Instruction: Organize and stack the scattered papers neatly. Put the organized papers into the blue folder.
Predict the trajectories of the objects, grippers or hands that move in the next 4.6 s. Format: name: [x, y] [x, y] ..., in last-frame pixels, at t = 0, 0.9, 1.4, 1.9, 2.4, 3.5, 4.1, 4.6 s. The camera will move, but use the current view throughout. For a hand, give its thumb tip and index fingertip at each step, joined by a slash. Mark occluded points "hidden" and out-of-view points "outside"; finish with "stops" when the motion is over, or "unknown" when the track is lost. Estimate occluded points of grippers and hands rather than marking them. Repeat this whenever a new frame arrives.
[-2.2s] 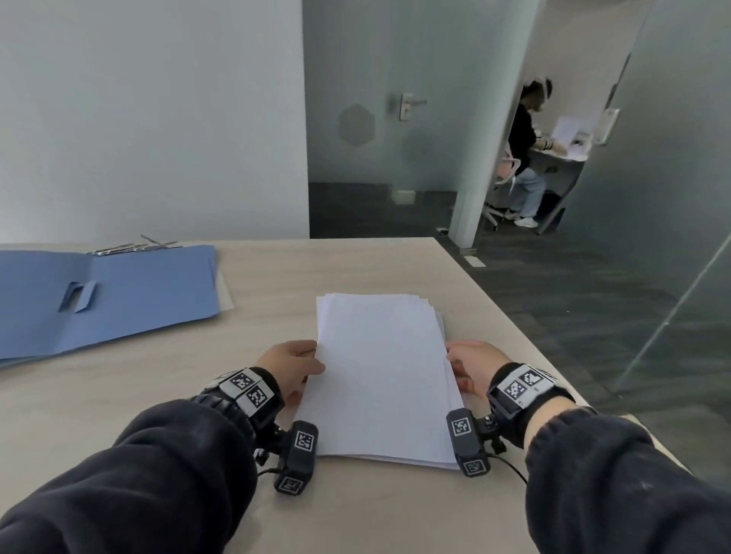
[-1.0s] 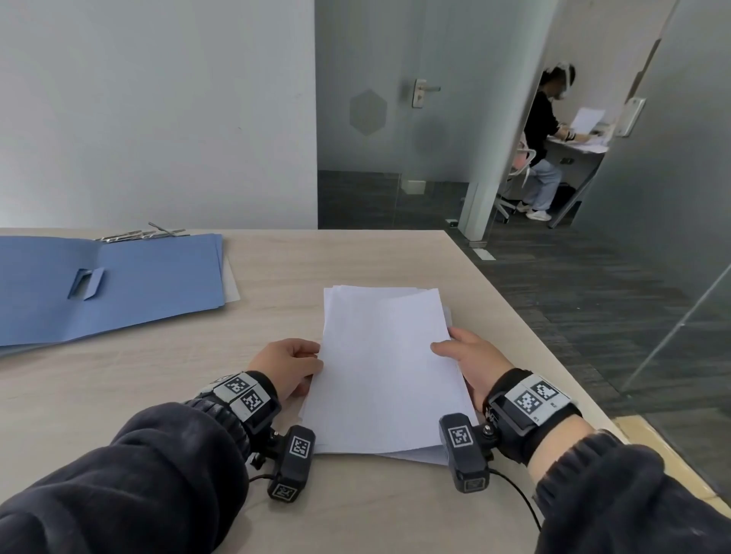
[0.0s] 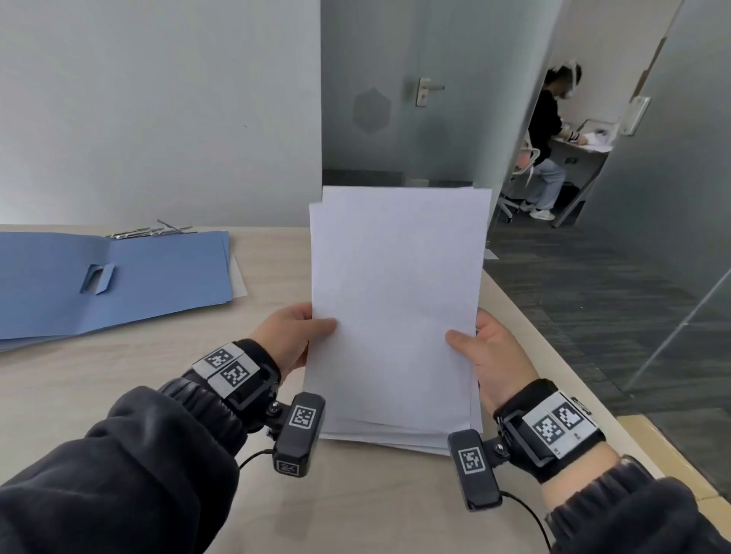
sheaf of white paper: [395, 308] [427, 286] [427, 286] [365, 283] [354, 288] [224, 320] [219, 324] [211, 339]
blue folder: [103, 281] [103, 281] [103, 281] [103, 281] [69, 281] [77, 341] [30, 326] [38, 323]
left hand: [334, 322]/[341, 316] [373, 315]/[364, 290] [356, 315]/[364, 304] [236, 302]/[236, 298] [183, 320]/[186, 309] [1, 388]/outside [69, 382]/[67, 358] [98, 399]/[107, 379]
right hand: [447, 335]/[439, 317] [449, 331]/[449, 318] [447, 337]/[445, 327] [391, 309]/[387, 312] [373, 313]/[367, 314] [246, 345]/[258, 350] [238, 346]/[257, 351] [236, 336]/[246, 343]

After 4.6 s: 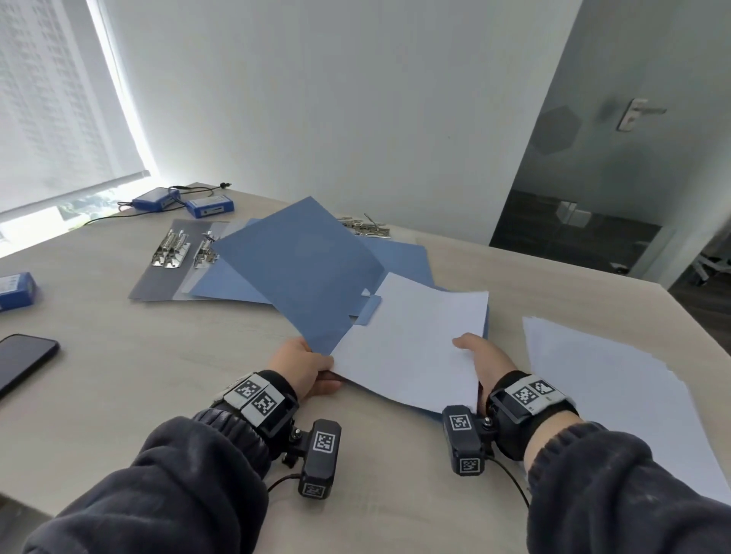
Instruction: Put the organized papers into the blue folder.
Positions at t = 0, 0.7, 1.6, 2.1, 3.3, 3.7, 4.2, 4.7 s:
sheaf of white paper: [416, 340] [418, 340] [416, 336] [418, 335] [415, 335] [413, 338] [431, 399] hidden
blue folder: [340, 297] [342, 301] [334, 302] [334, 303] [334, 301] [364, 284] [428, 328] [406, 349]
left hand: [330, 365]/[340, 351] [339, 359]/[343, 352] [337, 354]/[343, 349] [331, 368]/[341, 359] [331, 360]/[337, 348] [327, 361]/[357, 329] [365, 348]/[362, 339] [343, 363]/[344, 335]
right hand: [443, 346]/[443, 354] [461, 352]/[458, 335] [471, 356]/[467, 334] [476, 359]/[478, 329] [471, 360]/[472, 332] [464, 358]/[469, 329] [480, 338]/[487, 346] [493, 355]/[484, 345]

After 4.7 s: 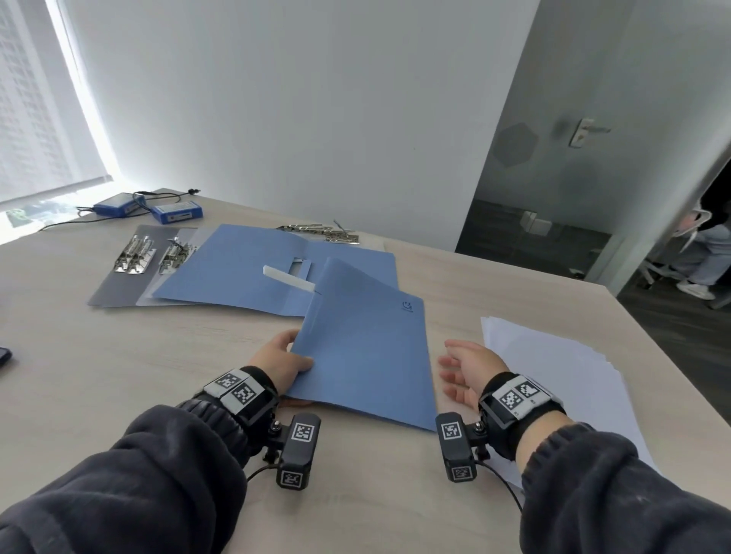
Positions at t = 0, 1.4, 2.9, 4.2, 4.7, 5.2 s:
sheaf of white paper: [562, 383] [562, 383] [562, 383] [520, 417] [511, 413] [508, 412]
blue folder: [368, 346] [486, 345] [513, 295] [553, 307] stops
left hand: [310, 363]/[311, 336] [375, 304]/[367, 324] [438, 327]/[438, 331] [498, 407]/[502, 399] [490, 401]/[486, 388] [488, 399]/[485, 389]
right hand: [451, 351]/[443, 343] [521, 370]/[511, 360] [518, 329]/[512, 335] [669, 438]/[654, 441] [663, 447]/[649, 436] [665, 443]/[656, 436]

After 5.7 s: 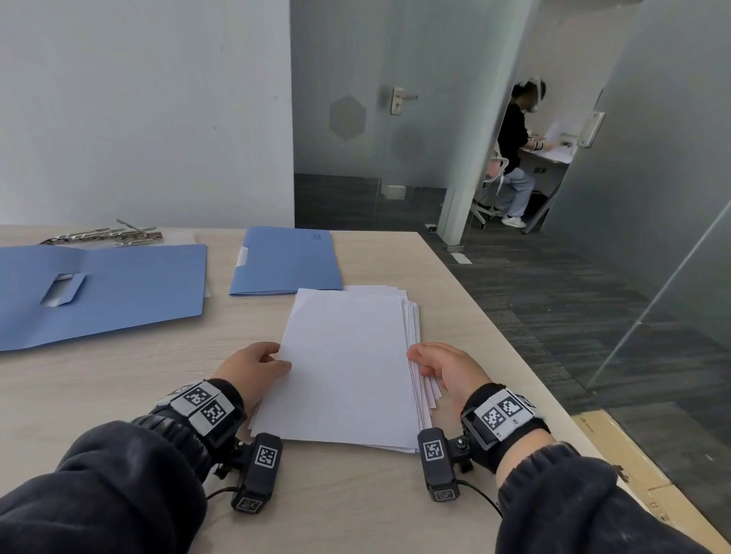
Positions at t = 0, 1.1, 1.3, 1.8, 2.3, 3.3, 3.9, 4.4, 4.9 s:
sheaf of white paper: [343, 366] [333, 362] [333, 360] [326, 354] [328, 330] [360, 299] stops
left hand: [286, 362]/[281, 348] [270, 371]/[281, 350] [267, 372]/[278, 353] [261, 367]/[269, 350] [246, 346]/[254, 325] [294, 301]/[299, 293] [305, 305]/[303, 291] [309, 301]/[304, 281] [305, 300]/[308, 295]
right hand: [418, 349]/[410, 349] [410, 349]/[404, 346] [409, 349]/[402, 346] [409, 351]/[401, 347] [406, 326]/[405, 326] [395, 323]/[385, 312] [458, 250]/[424, 275] [445, 262]/[428, 286] [470, 196]/[452, 244]

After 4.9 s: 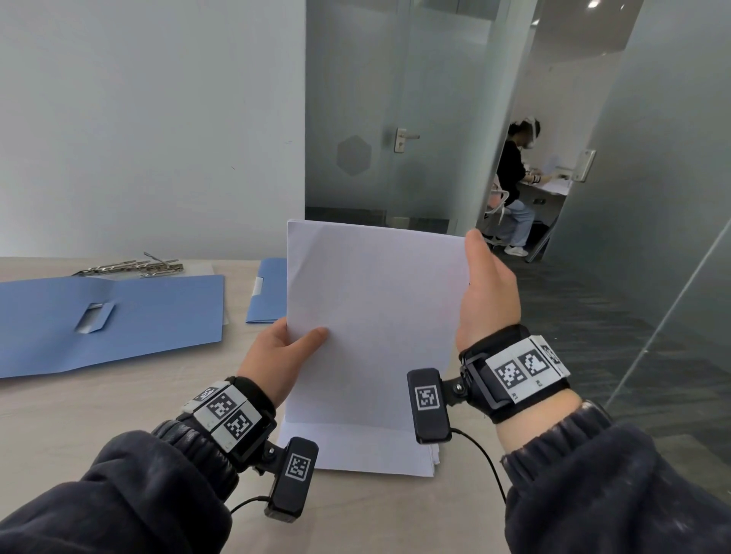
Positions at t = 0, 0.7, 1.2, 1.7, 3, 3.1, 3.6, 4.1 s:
sheaf of white paper: [372, 326] [374, 325] [321, 301] [290, 299] [208, 350] [199, 351] [182, 356] [190, 350]
blue folder: [101, 320] [101, 320] [101, 320] [74, 321] [102, 373] [103, 370] [103, 353] [104, 346]
left hand: [321, 326]/[324, 322] [322, 344]/[324, 336] [283, 320]/[283, 324] [174, 350]/[176, 325] outside outside [31, 423]/[29, 401] [81, 407]/[91, 393]
right hand: [467, 235]/[453, 276] [424, 304]/[418, 301] [365, 341]/[357, 337] [320, 329]/[311, 329] [238, 376]/[239, 379] [231, 376]/[230, 379] [211, 375]/[214, 381] [225, 369]/[225, 373]

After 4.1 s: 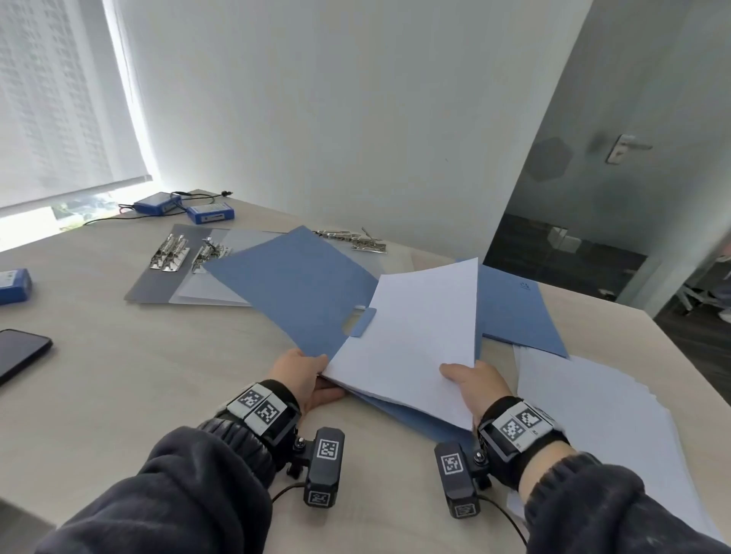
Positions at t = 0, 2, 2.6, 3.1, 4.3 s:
sheaf of white paper: [411, 340] [422, 419] hidden hidden hidden
blue folder: [331, 306] [420, 351] [401, 348] [483, 337] [524, 370]
left hand: [328, 362]/[334, 351] [344, 370]/[351, 357] [328, 375]/[333, 353] [384, 372]/[388, 351] [414, 331]/[420, 333]
right hand: [439, 371]/[441, 376] [444, 377]/[444, 363] [488, 344]/[457, 372] [509, 387]/[505, 370] [572, 416]/[560, 393]

